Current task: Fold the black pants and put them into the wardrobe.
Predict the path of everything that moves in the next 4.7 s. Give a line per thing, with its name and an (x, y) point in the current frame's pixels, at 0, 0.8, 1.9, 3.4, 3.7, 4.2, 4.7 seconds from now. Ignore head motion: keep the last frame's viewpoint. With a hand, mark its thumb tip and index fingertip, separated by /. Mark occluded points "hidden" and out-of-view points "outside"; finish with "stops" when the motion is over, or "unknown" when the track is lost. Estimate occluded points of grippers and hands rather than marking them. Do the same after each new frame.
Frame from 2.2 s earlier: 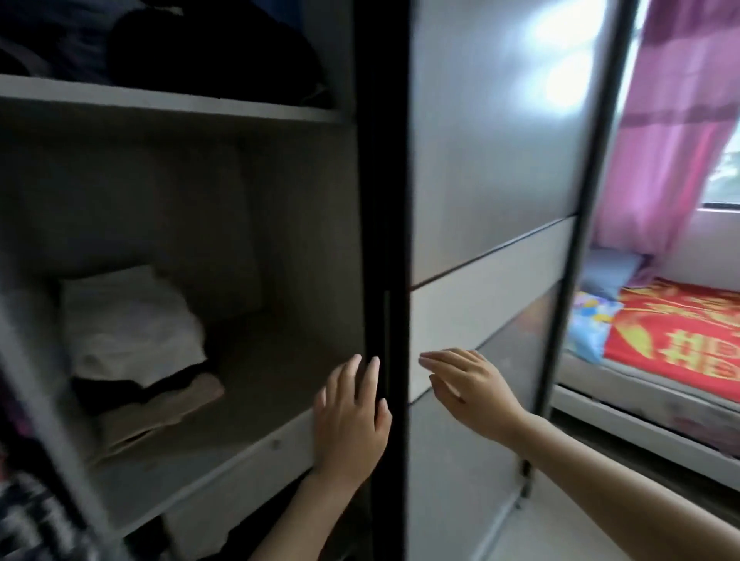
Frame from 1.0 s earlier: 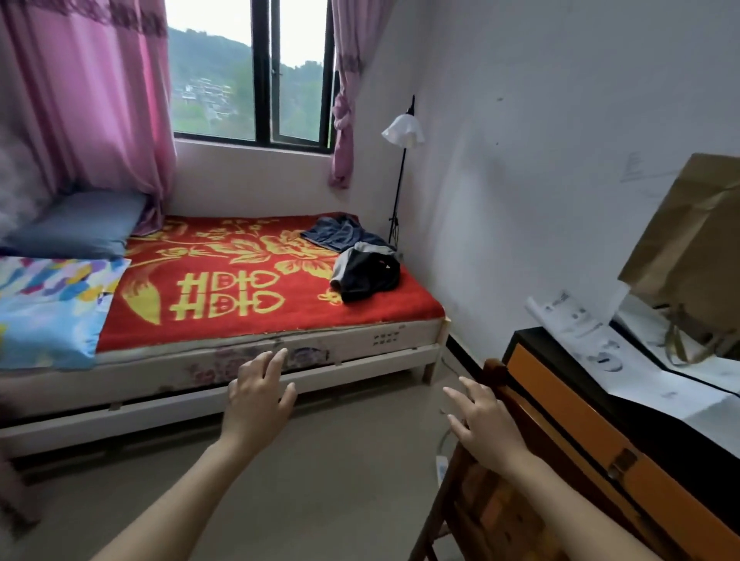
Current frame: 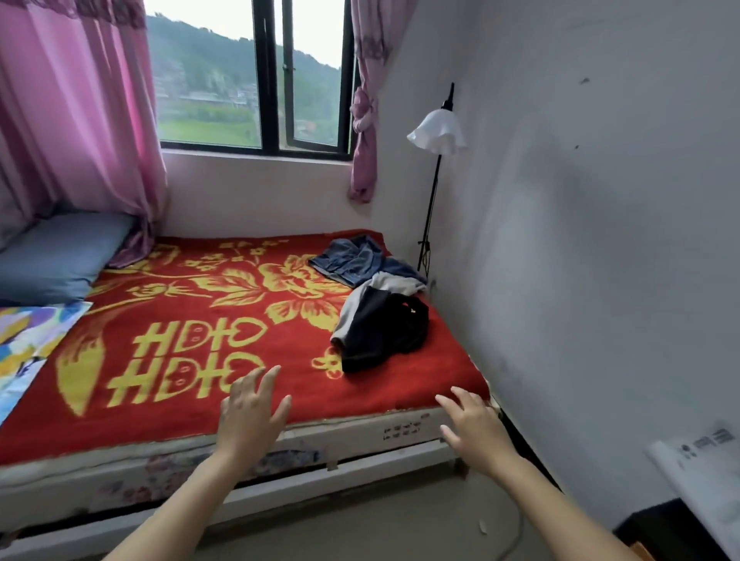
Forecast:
black pants: (383, 327) (383, 327) (383, 327) (262, 260) (234, 308) (239, 319) (239, 319)
left hand: (287, 394)/(273, 363) (342, 301)/(333, 289) (377, 322)/(358, 306) (192, 217)/(167, 210) (195, 302)/(181, 303) (206, 313)/(190, 312) (234, 322)/(219, 315)
right hand: (438, 419)/(434, 386) (435, 324)/(439, 313) (393, 305)/(396, 287) (313, 194)/(320, 186) (287, 267)/(291, 263) (286, 283)/(290, 277) (298, 307)/(300, 298)

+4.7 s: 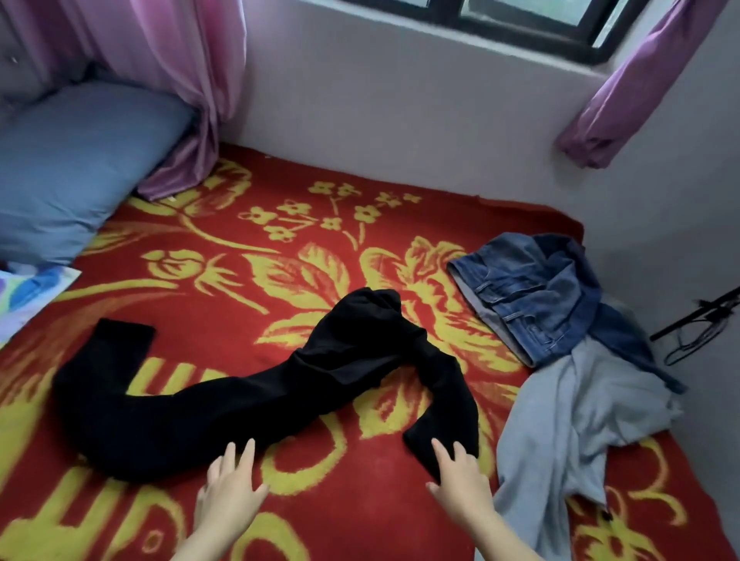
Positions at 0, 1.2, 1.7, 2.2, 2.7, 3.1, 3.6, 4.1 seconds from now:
black pants: (303, 385) (301, 387) (298, 495) outside outside outside outside outside
left hand: (269, 472)/(246, 428) (249, 455)/(271, 421) outside outside outside outside/(287, 505) (275, 490)/(274, 468) (193, 507)/(166, 463)
right hand: (426, 473)/(433, 429) (445, 473)/(437, 449) (455, 557)/(440, 526) (116, 459)/(100, 467) (354, 524)/(367, 552) (394, 531)/(408, 517) (372, 516)/(404, 476) (316, 503)/(339, 464)

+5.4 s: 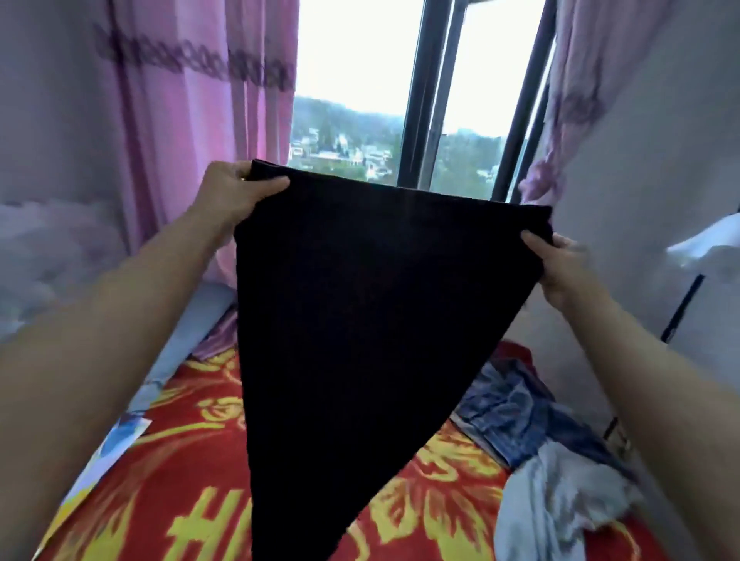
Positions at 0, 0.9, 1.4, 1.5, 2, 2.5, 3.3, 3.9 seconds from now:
black pants: (364, 330) (460, 343) (444, 437) (442, 437) (387, 460) (376, 486) (374, 334) outside
left hand: (287, 183)/(282, 178) (363, 175)/(350, 174) (403, 326)/(400, 328) (411, 314)/(408, 319) (395, 282)/(396, 283) (372, 295)/(376, 291) (275, 404)/(275, 397) (363, 555)/(350, 510)
right hand: (518, 236)/(517, 235) (580, 215)/(590, 222) (470, 328)/(471, 338) (453, 320)/(453, 327) (419, 350)/(387, 311) (398, 332)/(407, 322) (510, 72)/(565, 62) (720, 541)/(736, 553)

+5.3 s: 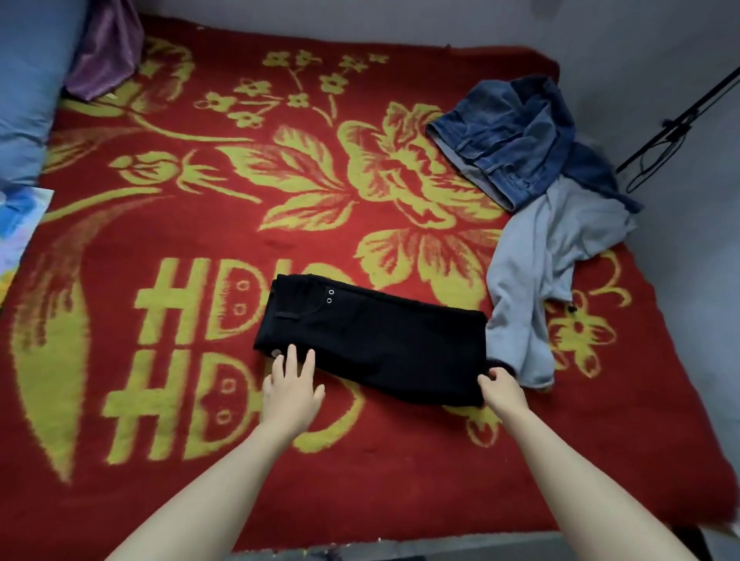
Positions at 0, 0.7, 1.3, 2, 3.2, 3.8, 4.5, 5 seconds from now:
black pants: (379, 344) (383, 345) (323, 326) (322, 321) hidden hidden hidden hidden
left hand: (322, 378)/(308, 343) (352, 384)/(347, 344) (303, 374)/(281, 342) (317, 386)/(318, 334) unknown
right hand: (481, 377)/(489, 375) (469, 366)/(474, 374) (346, 410)/(346, 365) (357, 352)/(343, 353) unknown

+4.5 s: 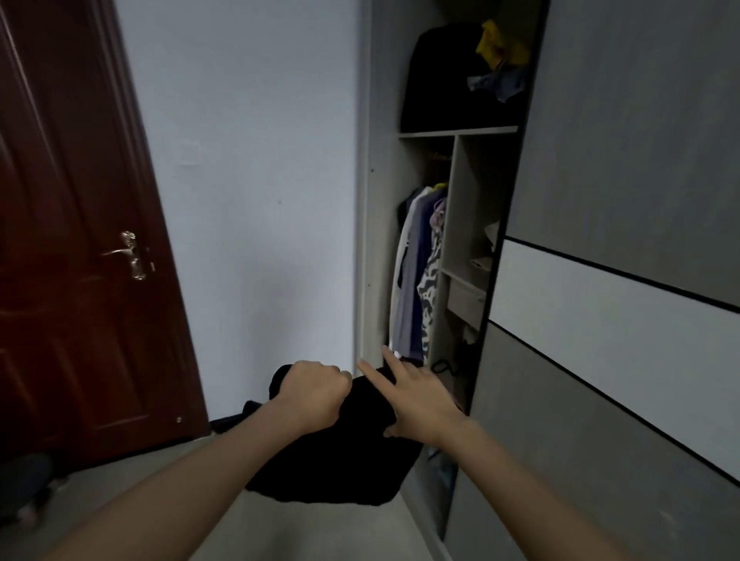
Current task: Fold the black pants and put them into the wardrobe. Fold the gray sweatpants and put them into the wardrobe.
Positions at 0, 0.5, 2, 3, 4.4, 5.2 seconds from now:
black pants: (338, 449) (344, 330) (503, 274) (539, 262) (539, 262) hidden
left hand: (340, 388)/(332, 387) (322, 344)/(334, 296) (475, 299)/(500, 276) (476, 286)/(490, 277) (443, 311)/(448, 323) outside
right hand: (382, 431)/(356, 356) (370, 304)/(362, 295) (516, 256)/(526, 261) (550, 289)/(561, 275) (427, 355)/(448, 346) outside

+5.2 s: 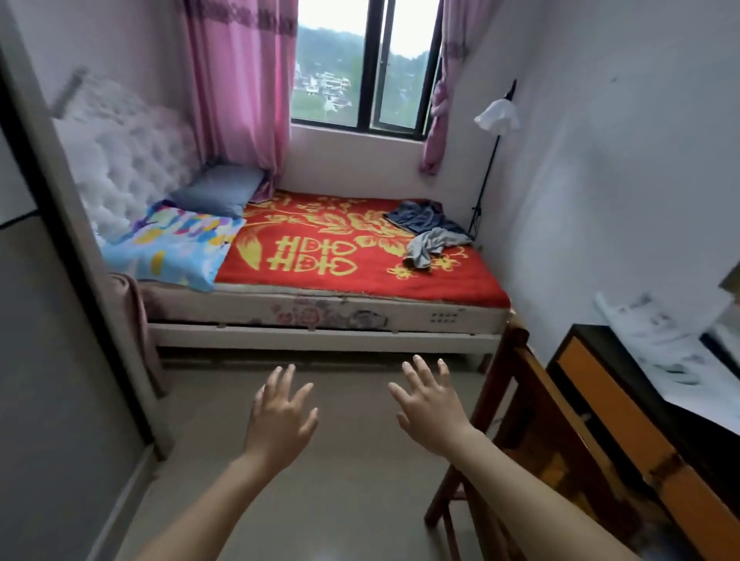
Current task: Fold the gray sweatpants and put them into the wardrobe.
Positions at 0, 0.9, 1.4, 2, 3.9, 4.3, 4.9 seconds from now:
gray sweatpants: (432, 244) (432, 244) (432, 244) (432, 244) (427, 203) (371, 245) (379, 242)
left hand: (313, 419)/(302, 421) (415, 239)/(411, 227) (420, 236)/(415, 228) (419, 222)/(414, 218) (392, 218)/(400, 217) (309, 236)/(311, 229) (384, 255)/(384, 248)
right hand: (399, 405)/(391, 375) (478, 256)/(478, 243) (474, 247)/(474, 238) (467, 230)/(468, 225) (416, 235)/(422, 223) (398, 232)/(397, 220) (425, 251)/(430, 244)

